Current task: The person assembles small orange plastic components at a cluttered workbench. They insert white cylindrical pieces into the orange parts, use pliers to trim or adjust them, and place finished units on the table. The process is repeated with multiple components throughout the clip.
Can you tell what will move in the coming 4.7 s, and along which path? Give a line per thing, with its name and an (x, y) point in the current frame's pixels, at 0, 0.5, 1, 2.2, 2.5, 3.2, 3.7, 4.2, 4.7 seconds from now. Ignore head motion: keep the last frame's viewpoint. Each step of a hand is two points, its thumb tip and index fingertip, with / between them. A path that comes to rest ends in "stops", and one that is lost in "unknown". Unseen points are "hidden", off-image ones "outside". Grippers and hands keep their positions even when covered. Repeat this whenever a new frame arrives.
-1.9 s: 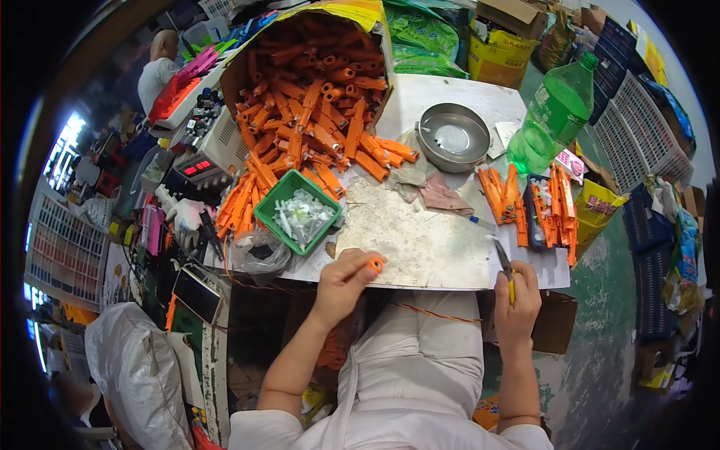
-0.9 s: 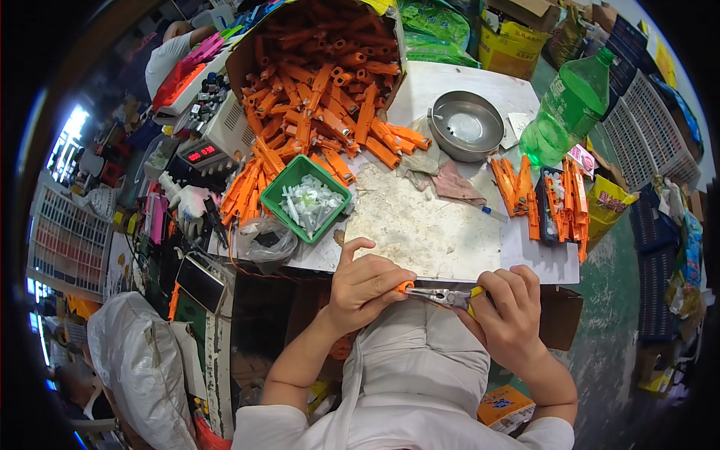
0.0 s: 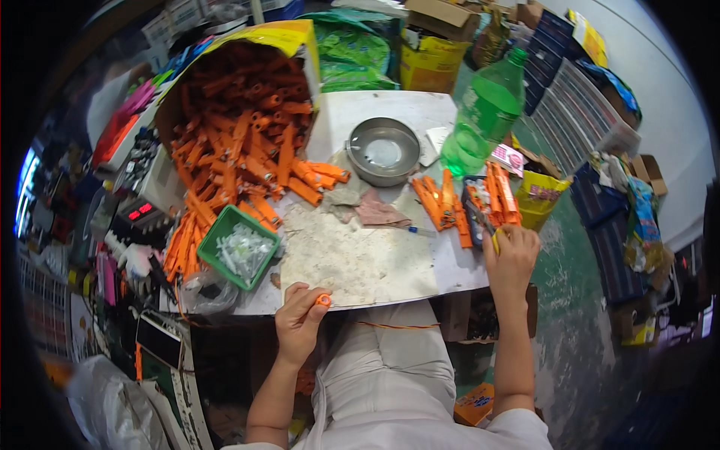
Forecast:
orange plastic pen-shaped housing: (323, 300) (308, 310) (295, 319) (245, 333) (272, 331) (334, 336) (348, 340) (355, 351) (360, 352)
yellow-handled pliers: (492, 234) (414, 245) stops
left hand: (328, 303)/(327, 291) (313, 316)/(311, 301) (300, 323)/(301, 310) (251, 334)/(247, 324) (283, 334)/(275, 318) (344, 346)/(341, 324) (348, 345)/(358, 336) (350, 347)/(366, 350) (356, 350)/(371, 351)
right hand: (484, 239)/(495, 239) (424, 253)/(406, 239) (279, 337)/(184, 315) (237, 315)/(228, 306) (290, 331)/(277, 319) (364, 333)/(343, 329) (377, 325)/(358, 333) (377, 338)/(366, 346) (380, 334)/(367, 345)

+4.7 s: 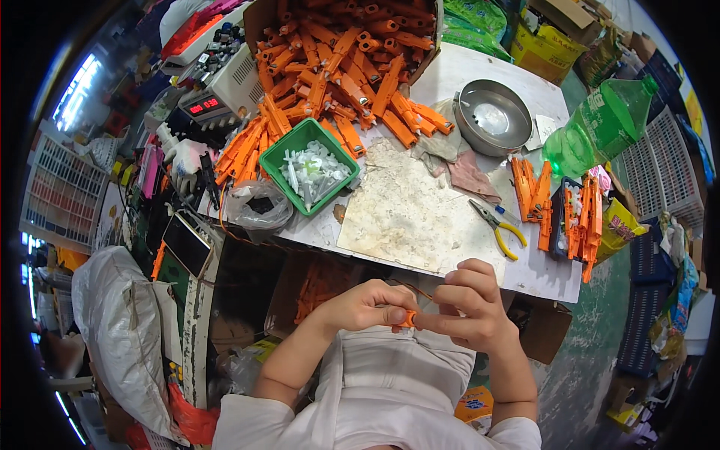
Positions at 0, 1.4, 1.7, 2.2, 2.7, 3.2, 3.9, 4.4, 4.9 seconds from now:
orange plastic pen-shaped housing: (406, 321) (406, 297) (408, 298) (410, 317) (409, 285) (410, 286) (416, 291) (433, 294) (400, 269)
yellow-handled pliers: (497, 226) (497, 226) (497, 226) (497, 226) (497, 226) (497, 237) (504, 241) (508, 280) (432, 294)
left hand: (406, 319)/(416, 322) (411, 307)/(413, 288) (415, 308)/(415, 288) (411, 324)/(413, 310) (413, 294)/(416, 280) (415, 296)/(415, 277) (420, 299)/(421, 282) (435, 301)/(436, 284) (403, 274)/(403, 255)
right hand: (436, 309)/(421, 318) (414, 300)/(422, 291) (411, 304)/(419, 296) (431, 331)/(430, 318) (486, 250)/(500, 241) (497, 244)/(512, 244) (504, 252)/(514, 253) (529, 280)/(495, 303) (425, 309)/(433, 301)

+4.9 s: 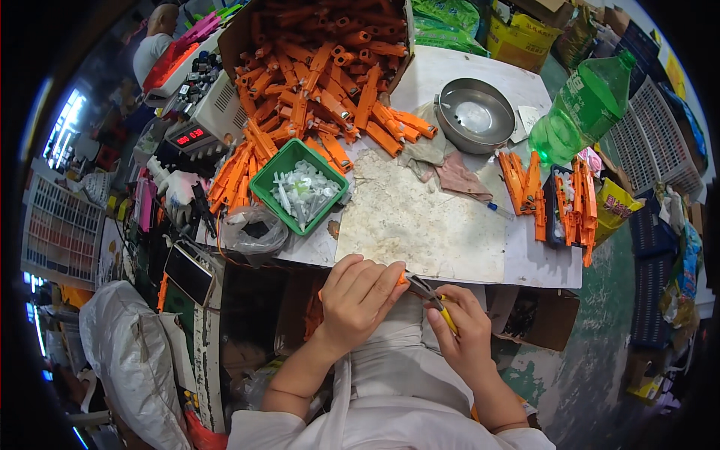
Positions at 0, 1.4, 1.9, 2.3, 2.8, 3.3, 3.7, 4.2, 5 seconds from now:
orange plastic pen-shaped housing: (398, 279) (406, 292) (418, 280) (418, 251) (423, 230) (488, 164) (486, 167) (485, 167) (491, 154)
yellow-handled pliers: (434, 299) (483, 225) stops
thin orange cable with plug: (457, 308) (457, 308) (460, 348) (444, 301) (445, 280) (475, 291) (475, 292) (474, 293) (481, 276)
left hand: (403, 283)/(400, 265) (407, 304)/(407, 257) (435, 297)/(418, 248) (444, 267)/(422, 220) (445, 245)/(425, 202) (421, 227)/(411, 202) (421, 229)/(419, 209) (421, 228)/(424, 214) (425, 227)/(428, 216)
right hand: (428, 314)/(435, 306) (478, 292)/(469, 294) (503, 320)/(507, 314) (420, 295)/(446, 283) (421, 273)/(444, 270) (479, 195)/(492, 206) (477, 197)/(491, 210) (476, 197)/(491, 210) (486, 184)/(489, 192)

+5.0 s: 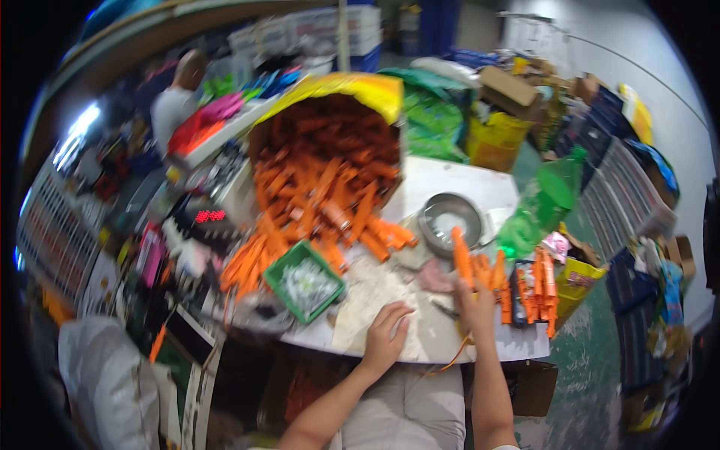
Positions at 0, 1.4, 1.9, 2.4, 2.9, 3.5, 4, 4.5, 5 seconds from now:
thin orange cable with plug: (454, 358) hidden hidden hidden hidden (441, 379) stops
orange plastic pen-shaped housing: hidden (412, 337) (418, 347) (412, 316) (400, 338) (410, 355) (394, 365) (391, 368) (400, 368)
small screwdriver with blue end: (464, 302) (464, 302) (464, 302) (464, 302) (464, 302) (464, 302) (442, 350) (443, 354) (448, 356)
left hand: (407, 320)/(410, 312) (406, 341)/(410, 328) (416, 335)/(428, 324) (430, 339)/(416, 309) (408, 344)/(396, 316) (414, 363)/(418, 344) (397, 371)/(398, 346) (393, 372)/(402, 353) (403, 374)/(413, 357)
right hand: (458, 283)/(460, 290) (413, 359)/(437, 347) (411, 348)/(430, 346) (417, 355)/(430, 357) (403, 367)/(415, 357) (474, 319)/(478, 313) (453, 358)/(451, 351) (448, 366)/(448, 353) (450, 366)/(447, 358)

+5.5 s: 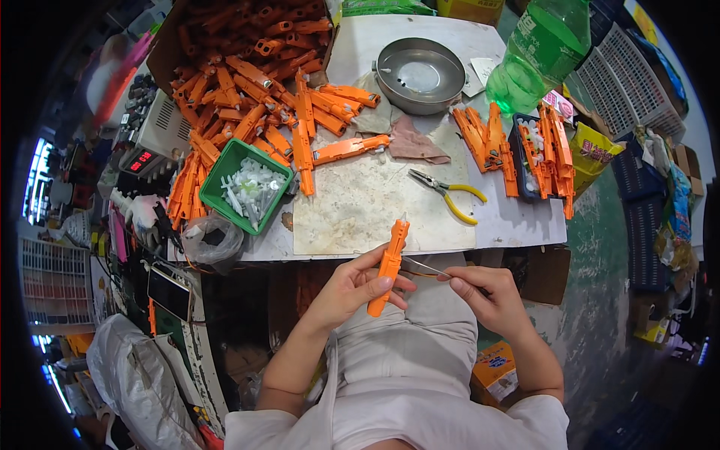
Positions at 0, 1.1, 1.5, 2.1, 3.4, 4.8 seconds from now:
orange plastic pen-shaped housing: (389, 267) (396, 254) (396, 256) (419, 272) (357, 255) (362, 254)
small screwdriver with blue end: (443, 273) (444, 293) (441, 290) (483, 230) (419, 265) (417, 270)
left hand: (392, 279)/(399, 246) (395, 262)/(403, 227) (399, 266)/(402, 230) (418, 270)/(434, 252) (359, 272)/(362, 239) (357, 266)/(360, 237)
right hand: (452, 283)/(445, 273) (449, 301)/(445, 291) (448, 295)/(443, 290) (454, 253)/(456, 237) (438, 280)/(433, 262) (434, 285)/(424, 269)

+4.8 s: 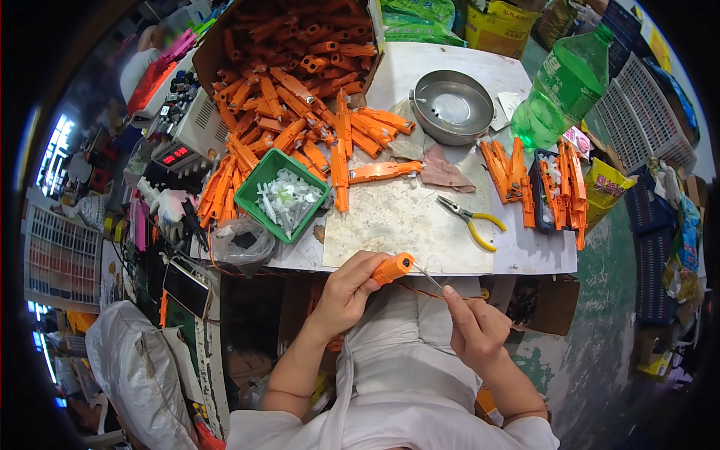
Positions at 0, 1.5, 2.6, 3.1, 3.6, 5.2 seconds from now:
orange plastic pen-shaped housing: (389, 270) (380, 277) (384, 283) (384, 272) (388, 270) (380, 253)
small screwdriver with blue end: (441, 288) (432, 298) (421, 297) (426, 307) (427, 307) (442, 204)
left hand: (384, 281)/(388, 254) (372, 289)/(377, 264) (388, 290)/(389, 265) (389, 281)/(389, 258) (393, 278)/(392, 255) (374, 257)/(383, 231)
right hand: (453, 304)/(447, 288) (441, 308)/(432, 296) (433, 313)/(426, 295) (432, 315)/(426, 306) (445, 326)/(435, 308) unknown

